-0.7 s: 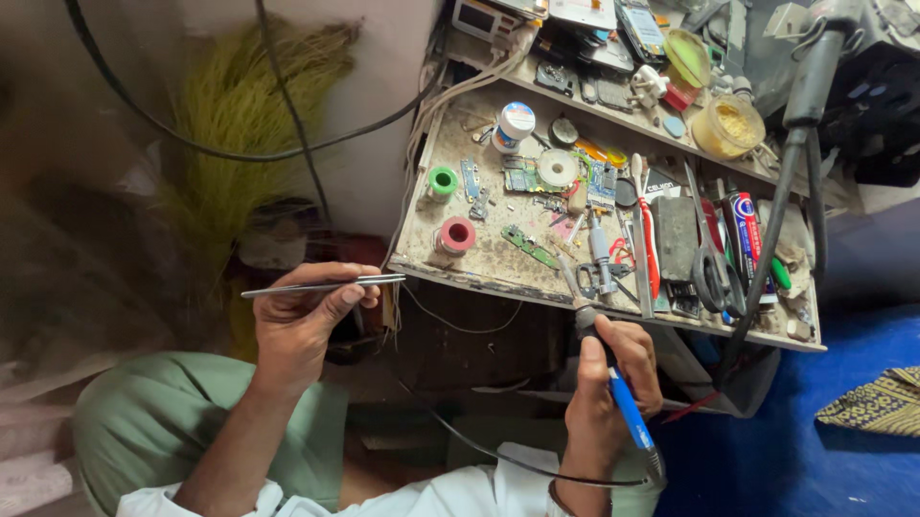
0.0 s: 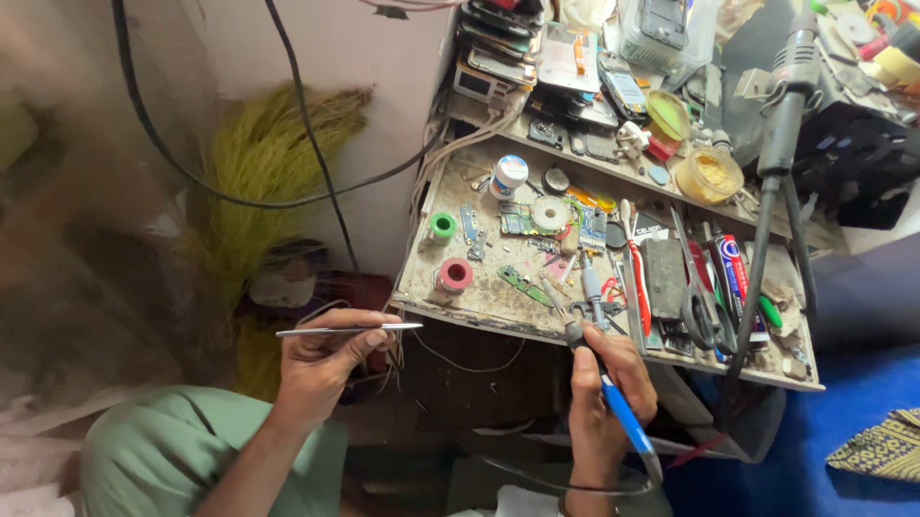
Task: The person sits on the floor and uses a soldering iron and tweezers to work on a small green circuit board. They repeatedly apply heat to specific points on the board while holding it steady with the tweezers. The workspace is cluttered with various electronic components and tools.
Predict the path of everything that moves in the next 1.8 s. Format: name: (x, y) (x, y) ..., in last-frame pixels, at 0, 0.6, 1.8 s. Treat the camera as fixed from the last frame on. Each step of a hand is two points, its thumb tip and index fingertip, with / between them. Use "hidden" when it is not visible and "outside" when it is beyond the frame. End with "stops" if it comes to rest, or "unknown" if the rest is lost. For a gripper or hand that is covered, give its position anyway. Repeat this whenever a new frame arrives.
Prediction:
metal tweezers: (349, 330) (300, 305) (393, 425)
blue-handled soldering iron: (604, 385) (580, 326) (590, 293)
left hand: (377, 337)/(380, 320) (311, 310)/(330, 307) (402, 423)/(401, 407)
right hand: (584, 350)/(591, 334) (568, 298)/(577, 284) (573, 265)/(568, 256)

